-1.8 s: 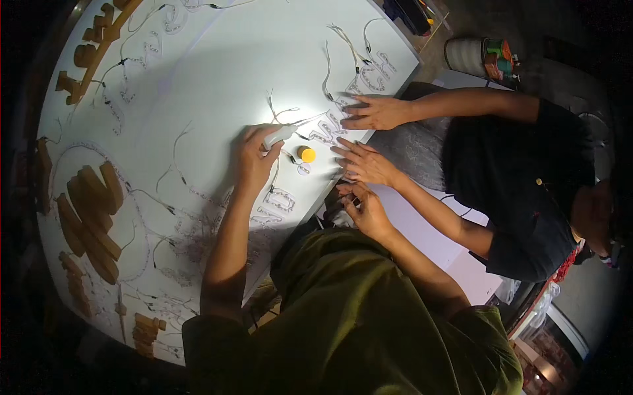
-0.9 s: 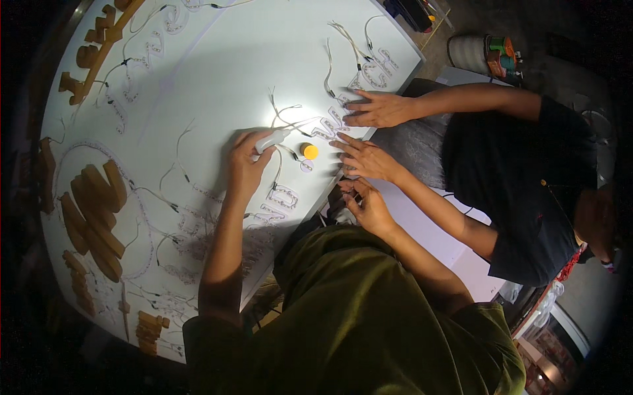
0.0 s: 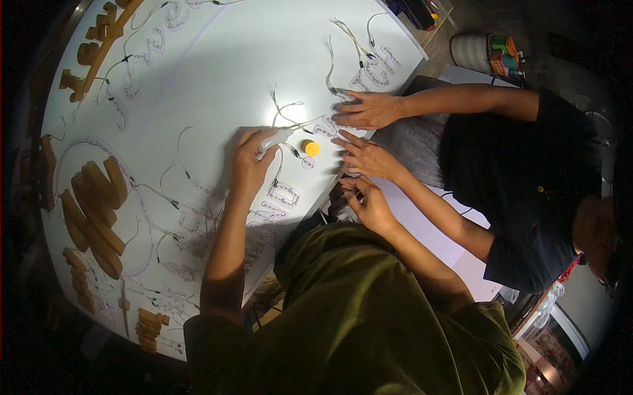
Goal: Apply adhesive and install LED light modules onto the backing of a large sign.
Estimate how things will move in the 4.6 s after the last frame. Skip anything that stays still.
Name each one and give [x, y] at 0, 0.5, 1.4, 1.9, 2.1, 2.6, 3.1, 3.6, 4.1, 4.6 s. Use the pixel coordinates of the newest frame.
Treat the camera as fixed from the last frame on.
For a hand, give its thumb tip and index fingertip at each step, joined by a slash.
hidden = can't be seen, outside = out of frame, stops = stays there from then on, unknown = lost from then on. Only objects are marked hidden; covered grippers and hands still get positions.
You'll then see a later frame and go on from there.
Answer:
white glue bottle with thin nozzle: [276, 138] [272, 138] [275, 134] [266, 140] [264, 144] [265, 143] [260, 144] [288, 161] [332, 182] [342, 179]
left hand: [275, 147]/[274, 130] [271, 148]/[270, 131] [275, 144]/[275, 127] [267, 148]/[265, 130] [264, 151]/[263, 135] [264, 152]/[264, 134] [259, 152]/[262, 134] [291, 171]/[283, 153] [334, 194]/[321, 181] [315, 202]/[308, 188]
right hand: [347, 195]/[343, 182] [347, 195]/[343, 182] [345, 192]/[341, 179] [345, 192]/[341, 179] [346, 191]/[342, 178] [347, 191]/[341, 179] [347, 191]/[342, 179] [328, 190]/[325, 172] [321, 197]/[322, 174] [335, 183]/[338, 168]

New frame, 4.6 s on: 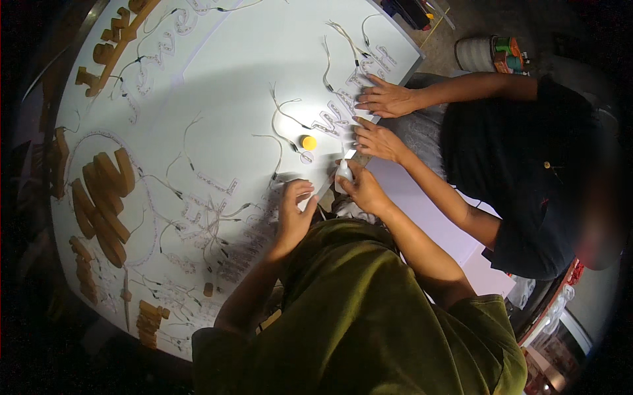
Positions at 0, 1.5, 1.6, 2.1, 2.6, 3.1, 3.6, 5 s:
white glue bottle with thin nozzle: [343, 176] [336, 175] [336, 175] [338, 171] [341, 171] [346, 174] [364, 199] [406, 206]
left hand: [316, 198]/[309, 184] [300, 195]/[295, 183] [300, 196]/[295, 183] [299, 196]/[294, 184] [299, 196]/[293, 184] [299, 196]/[294, 183] [308, 131]/[315, 117] [286, 241]/[280, 235]
right hand: [336, 179]/[340, 165] [331, 167]/[327, 170] [331, 168]/[328, 171] [333, 161]/[329, 166] [336, 163]/[330, 168] [340, 166]/[335, 169] [361, 195]/[356, 188] [395, 217]/[396, 199]

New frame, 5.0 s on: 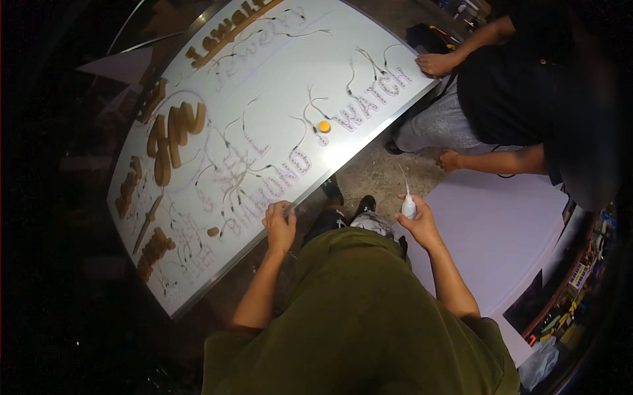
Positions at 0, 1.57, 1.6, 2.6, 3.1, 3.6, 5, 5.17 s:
white glue bottle with thin nozzle: [408, 207] [367, 178] [367, 177] [362, 156] [356, 149] [351, 147] [352, 157] [353, 158]
left hand: [292, 212]/[288, 204] [287, 206]/[283, 192] [287, 205]/[284, 191] [304, 185]/[304, 167] [308, 180]/[306, 162] stops
right hand: [395, 216]/[399, 198] [363, 187]/[364, 173] [364, 185]/[365, 171] [365, 163]/[362, 149] [360, 157]/[356, 144] [355, 154]/[352, 143] [358, 163]/[352, 151] [360, 164]/[354, 152]

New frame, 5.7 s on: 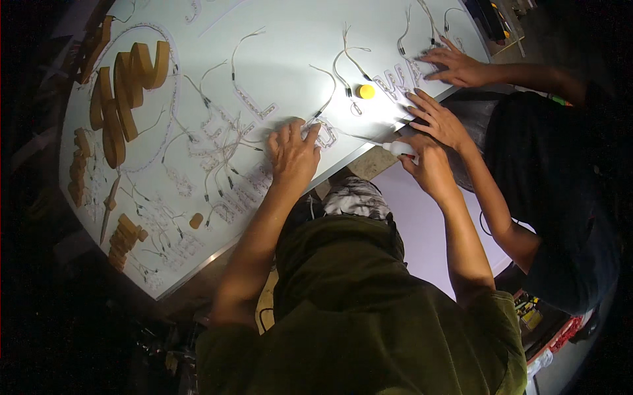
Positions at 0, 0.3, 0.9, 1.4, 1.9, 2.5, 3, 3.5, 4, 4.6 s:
white glue bottle with thin nozzle: [400, 148] [399, 160] [345, 186] [286, 166] [253, 143] [263, 142] [265, 141] [265, 140] [259, 144] [259, 158]
left hand: [316, 149]/[315, 127] [314, 148]/[314, 125] [299, 160]/[298, 135] [281, 178]/[284, 156] [252, 150]/[252, 134] [260, 149]/[261, 132] [261, 149]/[264, 132] [261, 149]/[264, 133] [256, 152]/[259, 137] [255, 167]/[255, 150]
right hand: [404, 160]/[402, 143] [398, 170]/[401, 155] [339, 195]/[345, 181] [282, 178]/[288, 162] [327, 198]/[330, 187] [335, 208]/[337, 201] [336, 209]/[338, 203] [337, 210]/[338, 204] [337, 211]/[337, 205] [327, 203]/[327, 191]

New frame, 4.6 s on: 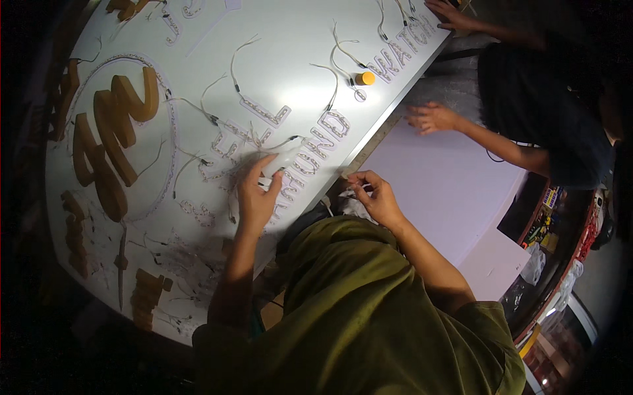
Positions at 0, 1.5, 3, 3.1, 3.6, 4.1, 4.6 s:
white glue bottle with thin nozzle: [279, 163] [382, 154] [370, 138] [370, 138] [375, 138] [387, 144] [382, 162]
left hand: [278, 174]/[273, 157] [319, 162]/[318, 148] [309, 146]/[312, 128] [310, 146]/[312, 129] unknown
right hand: [352, 188]/[349, 178] [381, 161]/[382, 144] [371, 149]/[370, 133] [373, 148]/[371, 133] [377, 146]/[375, 131] [387, 154]/[387, 142] [369, 172]/[371, 156]

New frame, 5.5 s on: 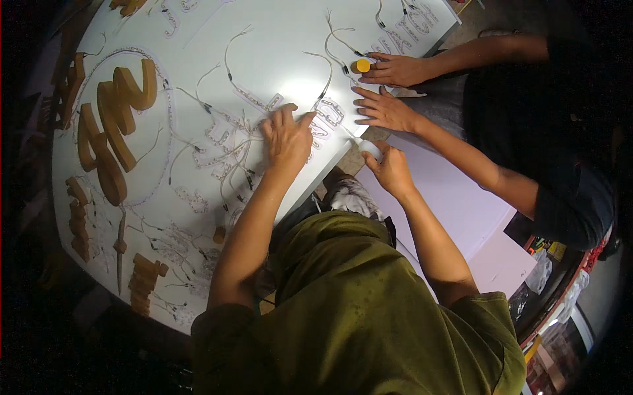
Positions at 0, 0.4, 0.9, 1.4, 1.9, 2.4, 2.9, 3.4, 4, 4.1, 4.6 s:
white glue bottle with thin nozzle: [370, 149] [369, 146] [367, 143] [368, 144] [371, 151] [361, 162] [358, 158] [356, 156] [361, 160] [363, 162] [375, 172]
right hand: [364, 154]/[371, 149] [363, 150]/[369, 143] [362, 148]/[367, 141] [363, 148]/[368, 144] [366, 156]/[371, 156] [354, 167]/[358, 163] [351, 162]/[355, 159] [350, 159]/[354, 160] [356, 162]/[358, 164] [358, 164]/[360, 166] [369, 175]/[369, 174]

